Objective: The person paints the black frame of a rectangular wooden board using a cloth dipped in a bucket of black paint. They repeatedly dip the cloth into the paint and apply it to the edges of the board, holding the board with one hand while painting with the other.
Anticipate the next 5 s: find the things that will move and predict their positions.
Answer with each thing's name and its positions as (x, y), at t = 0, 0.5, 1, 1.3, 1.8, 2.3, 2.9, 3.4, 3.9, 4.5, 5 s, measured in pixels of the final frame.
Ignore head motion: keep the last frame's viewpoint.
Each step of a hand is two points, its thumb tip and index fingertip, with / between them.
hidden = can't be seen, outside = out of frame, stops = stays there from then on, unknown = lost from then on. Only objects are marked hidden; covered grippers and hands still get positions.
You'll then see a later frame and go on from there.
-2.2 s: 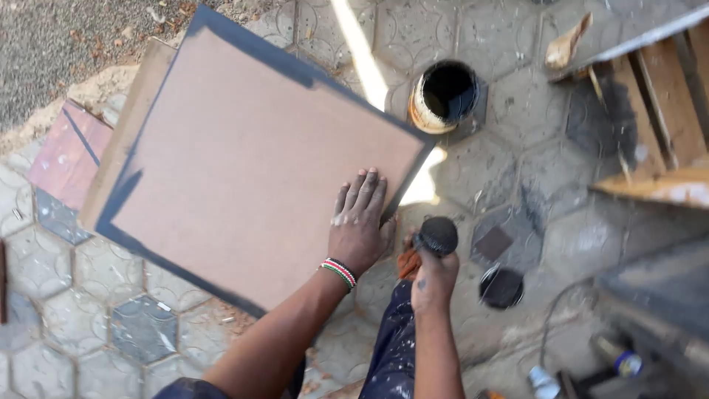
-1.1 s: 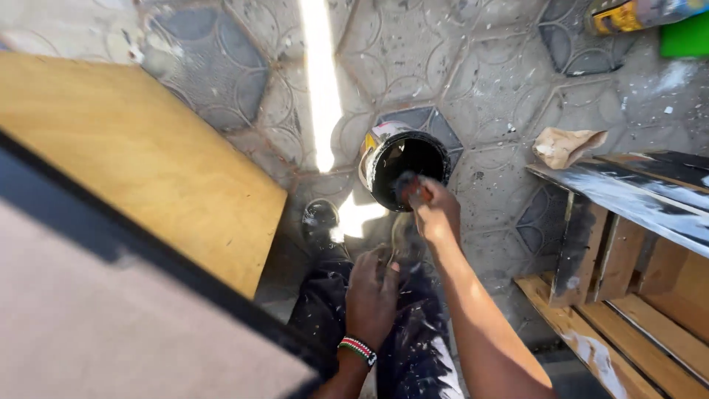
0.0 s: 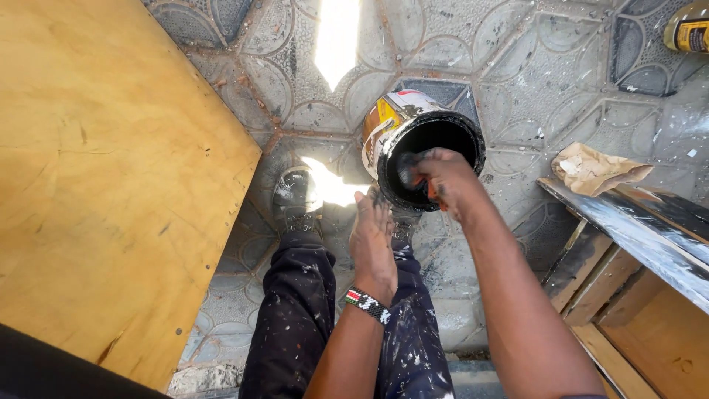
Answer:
wooden board with black edges: (50, 371) (50, 371) (50, 371) (50, 371) (50, 371) (50, 371) outside outside outside outside outside
orange cloth pad soaked in black paint: (417, 175) (428, 190) (417, 187) (416, 204) (458, 234) (375, 370) outside (190, 332) (123, 275) outside outside
left hand: (357, 193)/(369, 195) (342, 197)/(363, 193) (340, 205)/(363, 192) (340, 202)/(361, 197) (374, 246)/(390, 216) outside unknown
right hand: (415, 172)/(416, 168) (430, 178)/(428, 178) (428, 182)/(421, 172) (416, 198)/(419, 199) (466, 224)/(447, 217) (379, 388)/(369, 332) outside/(317, 393) (195, 315)/(203, 317) (88, 272)/(140, 283) unknown

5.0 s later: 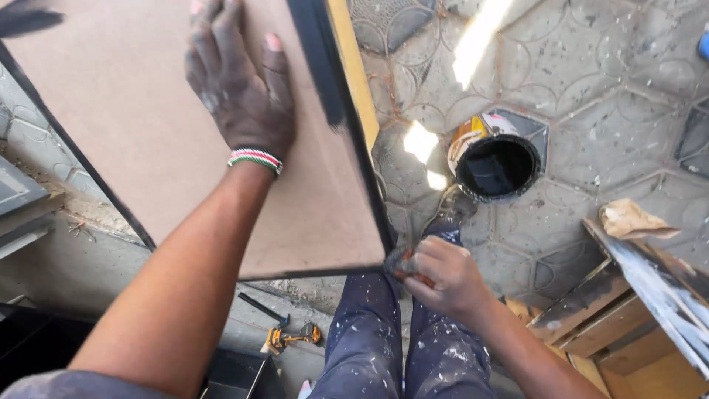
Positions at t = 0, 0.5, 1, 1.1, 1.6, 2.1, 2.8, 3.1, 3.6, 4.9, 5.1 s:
wooden board with black edges: (211, 105) (220, 108) (199, 112) (197, 119) (184, 106) (220, 129) (247, 156) (241, 178) (328, 219) stops
orange cloth pad soaked in black paint: (403, 265) (417, 249) (381, 69) (369, 9) outside (425, 272) (362, 323) (420, 221) (508, 216) (493, 188) (504, 186)
left hand: (272, 39)/(237, 3) (279, 32)/(247, 1) (296, 33)/outside (302, 37)/outside (304, 30)/outside (287, 97)/(300, 101) (246, 256)/(253, 244) (356, 262)/(357, 256) (424, 246)/(433, 229) (462, 217)/(468, 216) (461, 217)/(467, 216)
right hand: (402, 268)/(423, 274) (417, 237)/(404, 233) (361, 48)/(355, 57) outside outside (424, 257)/(428, 255) (375, 318)/(371, 301) (446, 223)/(427, 204) (509, 200)/(509, 207) (490, 179)/(493, 184) (506, 177)/(511, 179)

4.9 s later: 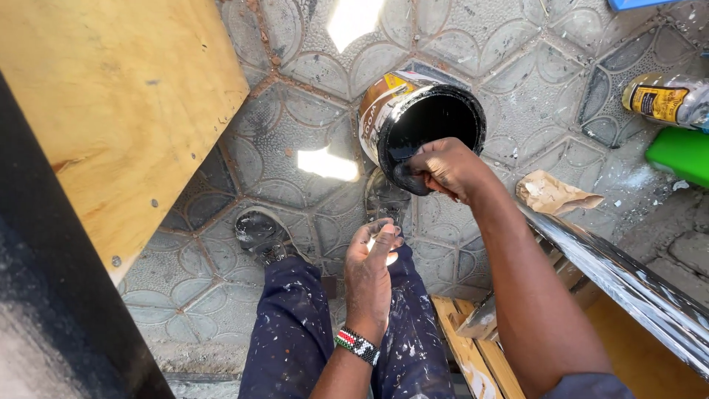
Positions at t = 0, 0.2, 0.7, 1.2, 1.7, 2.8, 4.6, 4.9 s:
wooden board with black edges: (50, 305) (50, 305) (50, 305) (50, 305) outside hidden hidden hidden
orange cloth pad soaked in black paint: (417, 177) (431, 172) (416, 179) (354, 296) (116, 205) (104, 143) (249, 359) (232, 321)
left hand: (389, 227)/(394, 223) (385, 227)/(392, 222) (385, 229)/(386, 223) outside unknown
right hand: (411, 164)/(416, 171) (433, 160)/(440, 161) (420, 166)/(419, 171) (364, 299)/(353, 264) (107, 203)/(167, 209) (123, 28)/(170, 137) (249, 361)/(219, 350) (218, 296)/(192, 280)

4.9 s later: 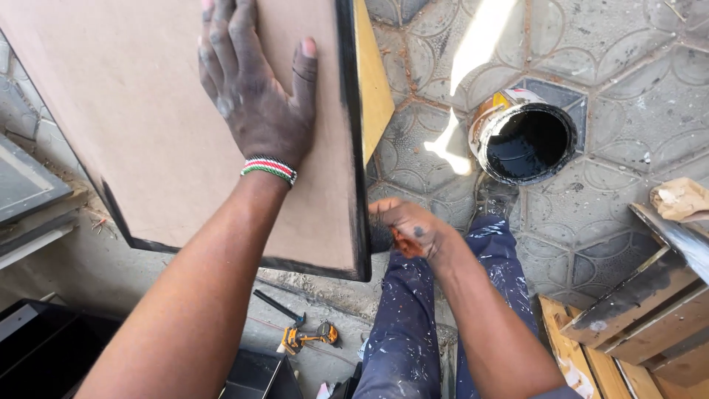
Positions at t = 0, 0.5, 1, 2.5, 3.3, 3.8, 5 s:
wooden board with black edges: (205, 111) (172, 73) (179, 82) (198, 85) (208, 105) (204, 120) (255, 151)
orange cloth pad soaked in black paint: (385, 235) (398, 203) hidden (430, 31) (450, 141) (372, 21) (424, 282)
left hand: (306, 41)/outside (319, 51)/outside (321, 51)/outside (332, 49)/outside (292, 41)/(221, 18) (294, 50)/(217, 26) (308, 92)/(309, 103)
right hand: (381, 220)/(369, 212) (388, 185)/(379, 189) unknown

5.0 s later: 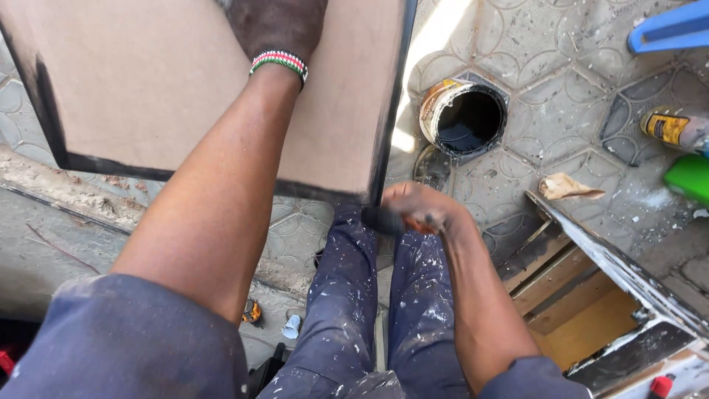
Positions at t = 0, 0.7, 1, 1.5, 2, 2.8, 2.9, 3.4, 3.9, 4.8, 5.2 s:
wooden board with black edges: (216, 61) (242, 19) (209, 33) (207, 21) (320, 59) (320, 59) (320, 59) (320, 59) (320, 59) outside outside
orange cloth pad soaked in black paint: (388, 219) (355, 233) (417, 164) (459, 143) (462, 125) (450, 136) (451, 135) (456, 128) (445, 133) (380, 124) outside
left hand: outside/(299, 10) (202, 159)/(208, 163) (289, 196)/(286, 190) (352, 182)/(361, 172) (443, 166)/(443, 168) (430, 146)/(430, 151) (433, 147)/(433, 150) (426, 145)/(427, 145) (481, 119)/(474, 141) outside outside
right hand: (386, 208)/(378, 210) (365, 217)/(343, 222) (431, 152)/(423, 176) (470, 133)/(469, 126) (466, 116)/(467, 115) (452, 134)/(453, 133) (451, 134)/(450, 138) (463, 128)/(466, 126) (446, 132)/(444, 122) (385, 115)/(380, 124) outside

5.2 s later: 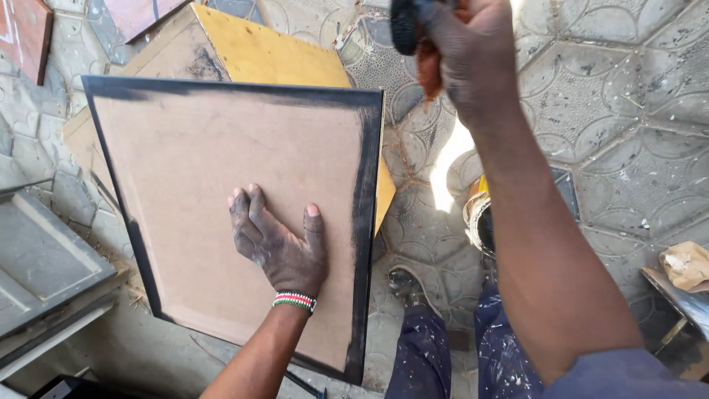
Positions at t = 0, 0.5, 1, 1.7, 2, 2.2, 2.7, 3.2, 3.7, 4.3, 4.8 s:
wooden board with black edges: (246, 211) (238, 206) (241, 205) (234, 202) (237, 207) (234, 205) (239, 200) (241, 230) (241, 238) (240, 238) (246, 241)
orange cloth pad soaked in black paint: (414, 33) (375, 334) (366, 244) (399, 141) (402, 261) (426, 102) (387, 316) (373, 364) (367, 393) (358, 261) (392, 281)
left hand: (311, 208)/(251, 187) (306, 209)/(255, 190) (305, 205)/(249, 186) (301, 202)/(248, 185) (308, 205)/(252, 184) (301, 205)/(250, 187) (302, 205)/(251, 187) (317, 202)/(259, 185) (334, 205)/(275, 190) (321, 213)/(282, 199) (323, 207)/(281, 192)
right hand: outside/(422, 26) (378, 328)/(383, 326) (367, 249)/(377, 245) (390, 138)/(401, 121) (398, 247)/(403, 247) (438, 74)/(416, 85) (380, 308)/(380, 303) (373, 362)/(384, 331) (368, 382)/(377, 355) (368, 275)/(368, 274) (396, 283)/(394, 273)

